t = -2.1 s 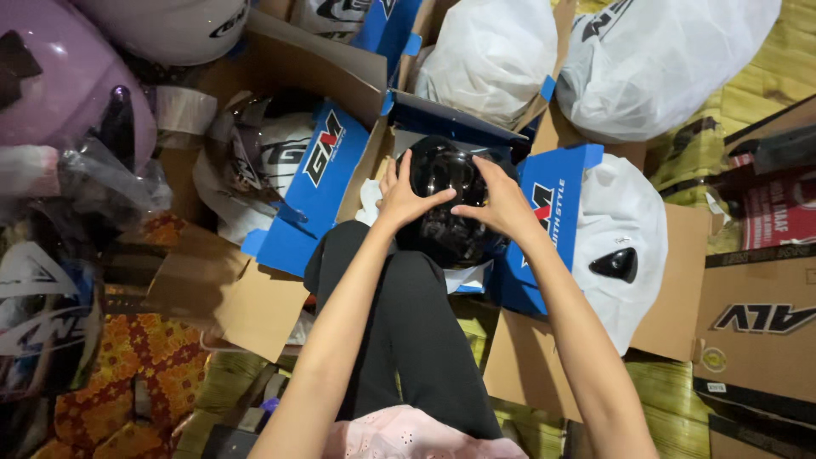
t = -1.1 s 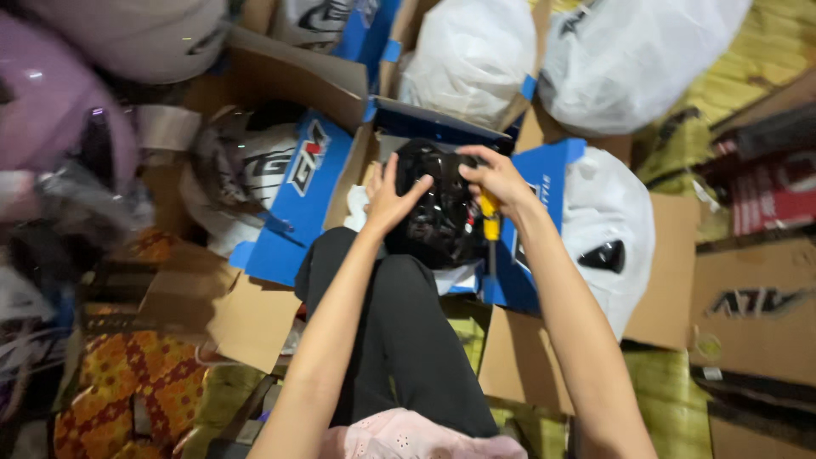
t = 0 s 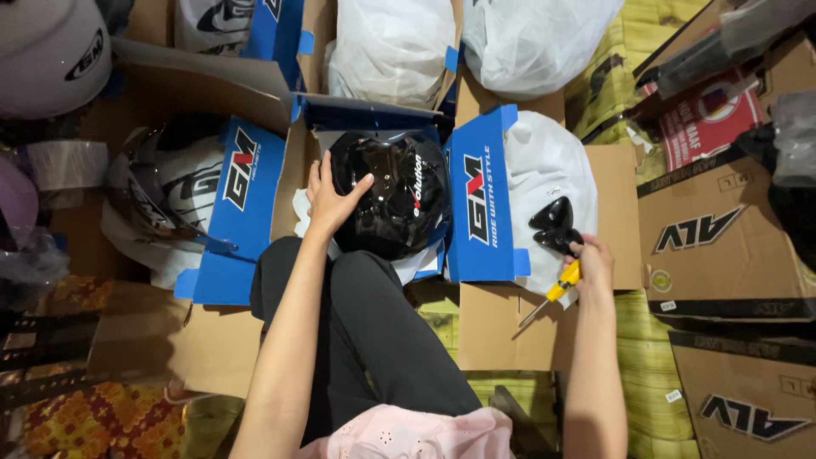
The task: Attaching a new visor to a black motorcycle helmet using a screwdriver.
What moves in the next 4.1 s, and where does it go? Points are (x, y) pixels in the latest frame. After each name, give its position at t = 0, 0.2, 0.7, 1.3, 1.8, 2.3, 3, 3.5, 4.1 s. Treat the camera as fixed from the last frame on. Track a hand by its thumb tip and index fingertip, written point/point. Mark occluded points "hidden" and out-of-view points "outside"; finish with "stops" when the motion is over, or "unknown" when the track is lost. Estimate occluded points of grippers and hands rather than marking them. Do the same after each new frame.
clear helmet visor: (163, 181) (163, 181) (163, 181) (163, 181) (163, 181) (163, 181) (191, 143) (366, 99) (397, 161)
yellow screwdriver: (558, 289) (552, 287) (552, 295) (501, 270) (456, 248) (471, 266) (472, 268) stops
left hand: (378, 179)/(330, 153) (379, 179)/(330, 153) (378, 179)/(329, 154) (376, 180)/(327, 154) (364, 181)/(314, 157) (354, 168)/(312, 143) (158, 196)/(109, 164) (269, 113)/(289, 93) (356, 122)/(373, 100)
right hand: (571, 242)/(585, 233) (568, 245)/(580, 235) (558, 241)/(575, 239) (545, 233)/(559, 221) (410, 182)/(435, 188) (442, 202)/(443, 203) (448, 207)/(442, 205) (446, 217)/(441, 215) (453, 213)/(448, 211)

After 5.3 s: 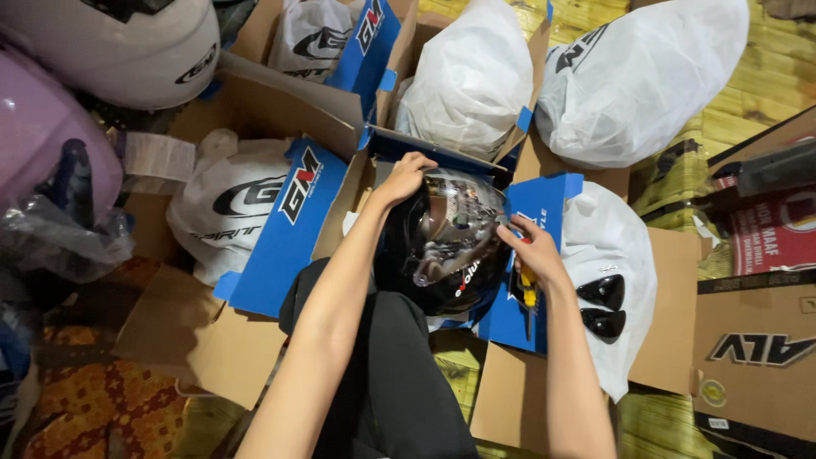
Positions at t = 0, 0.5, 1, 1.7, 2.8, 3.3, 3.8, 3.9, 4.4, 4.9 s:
clear helmet visor: (459, 223) (463, 215) (464, 218) (468, 216) (467, 216) (467, 213) (466, 207) (474, 205) (460, 176) (459, 178)
yellow screwdriver: (528, 291) (526, 281) (526, 280) (524, 279) (523, 278) (527, 277) (537, 265) (554, 269) (574, 253) (580, 255)
left hand: (426, 174)/(448, 165) (417, 157)/(404, 172) (417, 183)/(388, 195) (450, 275)/(406, 197) (445, 282)/(404, 199) (426, 231)/(402, 197) (424, 217)/(381, 210) (427, 205)/(387, 203) (370, 175)/(325, 180) (438, 231)/(449, 181)
right hand: (501, 233)/(513, 226) (505, 208)/(505, 217) (505, 204)/(503, 216) (510, 207)/(504, 220) (496, 215)/(500, 216) (496, 210)/(496, 207) (495, 210)/(500, 209) (499, 197)/(507, 201) (510, 164)/(512, 181) (509, 172)/(514, 189)

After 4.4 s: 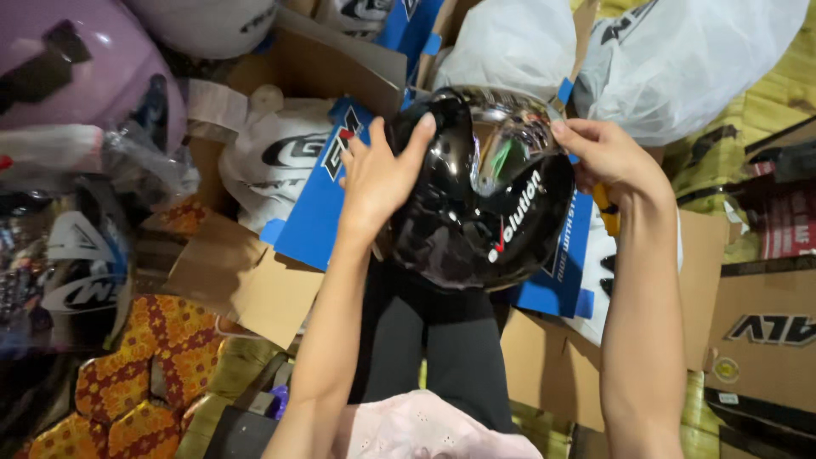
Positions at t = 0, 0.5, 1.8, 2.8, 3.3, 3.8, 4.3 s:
black motorcycle helmet: (474, 194) (473, 196) (481, 196) (480, 198) (496, 196) (490, 196) (477, 195)
clear helmet visor: (507, 134) (509, 133) (523, 137) (522, 139) (535, 137) (526, 134) (517, 129)
yellow screwdriver: (609, 217) (618, 215) (618, 211) (616, 228) (592, 257) (573, 281) (556, 301)
left hand: (431, 121)/(379, 131) (490, 177)/(503, 132) (497, 183)/(503, 149) (497, 186)/(503, 156) (503, 185)/(507, 152) (491, 182)/(493, 145) (488, 180)/(490, 142)
right hand: (554, 127)/(553, 146) (555, 133)/(558, 150) (564, 146)/(572, 152) (566, 150)/(573, 147) unknown

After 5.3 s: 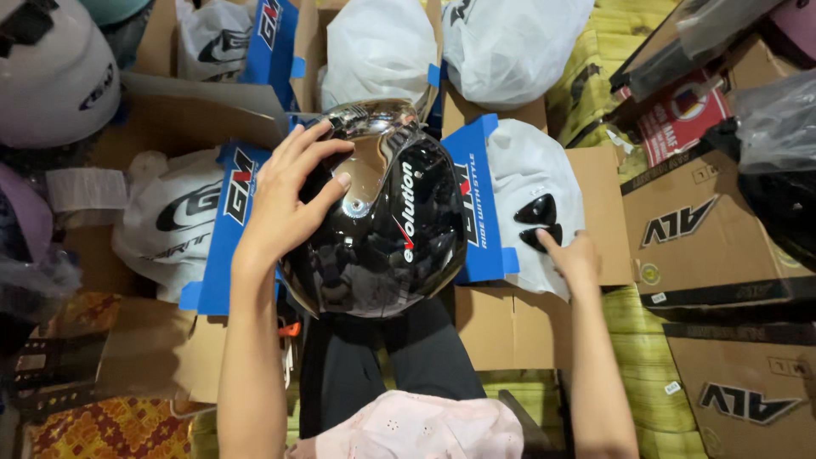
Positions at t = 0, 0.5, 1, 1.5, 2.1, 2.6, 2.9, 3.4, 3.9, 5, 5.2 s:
black motorcycle helmet: (374, 217) (368, 222) (364, 223) (368, 225) (369, 228) (369, 234) (370, 232) (367, 231) (382, 227) (377, 222) (380, 219)
black triangular side cover: (542, 237) (536, 241) (537, 245) (519, 203) (367, 204) (360, 212) (359, 214) (365, 219) (367, 240) (371, 235) (372, 226)
left hand: (351, 188)/(353, 155) (355, 193)/(357, 164) (354, 189)/(357, 162) (359, 186)/(367, 162) (355, 169)/(368, 170) (379, 217)/(359, 159) (385, 239)/(370, 172) (392, 270)/(373, 182) (395, 303)/(377, 202) (398, 284)/(386, 207) (396, 275)/(387, 199)
right hand: (540, 239)/(577, 243) (514, 246)/(557, 246) (510, 249)/(556, 241) (485, 226)/(520, 171) (358, 270)/(370, 161) (369, 268)/(364, 169) (370, 266)/(368, 173) (395, 255)/(386, 144) (420, 126)/(439, 155) (416, 132)/(442, 157) (416, 125)/(445, 148)

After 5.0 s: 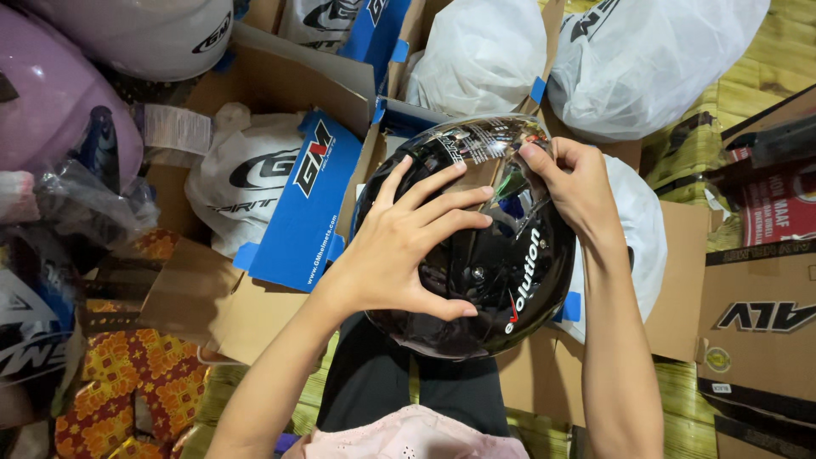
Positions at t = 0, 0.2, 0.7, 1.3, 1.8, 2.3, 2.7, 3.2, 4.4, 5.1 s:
black motorcycle helmet: (464, 240) (466, 237) (498, 246) (479, 247) (469, 249) (464, 251) (461, 255) (469, 255) (470, 246) (469, 246)
clear helmet visor: (491, 159) (492, 154) (531, 168) (512, 164) (494, 160) (495, 164) (504, 165) stops
yellow screwdriver: hidden hidden hidden hidden hidden (593, 321) (590, 321) (586, 323) (628, 207) (608, 198)
black triangular side cover: (467, 259) (468, 249) (485, 242) (478, 247) (476, 243) (476, 236) (471, 236) (473, 230) (482, 215) (484, 215)
small silver screw: hidden hidden hidden (627, 239) (618, 236) (533, 242) (491, 237) (482, 236) (492, 221) (497, 249)
left hand: (480, 319)/(488, 233) (479, 307)/(490, 223) (488, 298)/(501, 216) (485, 299)/(494, 220) (486, 307)/(488, 220) (489, 298)/(489, 215) (492, 299)/(494, 216) (494, 293)/(494, 211) (490, 274)/(497, 196) (492, 272)/(497, 196)
right hand: (526, 152)/(546, 186) (526, 144)/(550, 175) (618, 245)/(625, 234) (615, 251)/(622, 240) (602, 236)/(610, 234) (553, 239)/(539, 234) (495, 243)/(495, 239) (495, 251)/(486, 242) (717, 83)/(696, 72) outside

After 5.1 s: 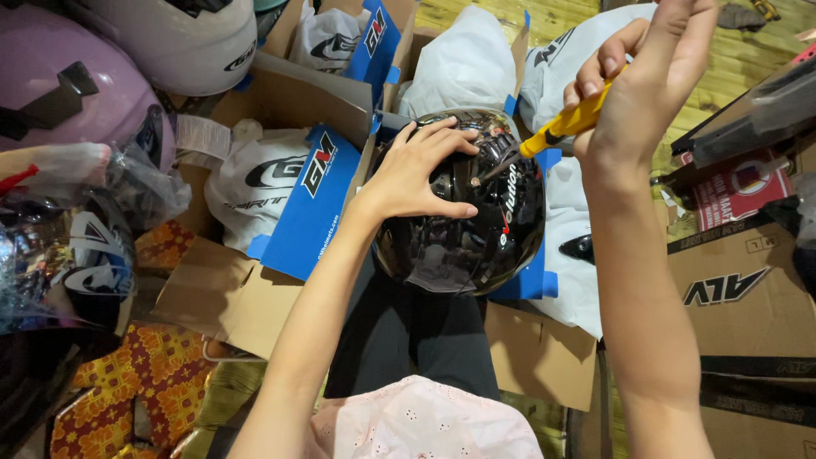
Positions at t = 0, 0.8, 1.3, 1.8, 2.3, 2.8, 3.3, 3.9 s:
yellow screwdriver: (548, 135) (522, 133) (524, 126) (529, 128) (520, 133) (520, 128) (522, 117) (514, 108)
right hand: (683, 2)/outside (533, 101)/(547, 86) (542, 120)/(546, 98) (543, 122)/(559, 79) (521, 84)/(569, 88) (513, 87)/(557, 87) (544, 98)/(523, 66) (536, 84)/(507, 37)

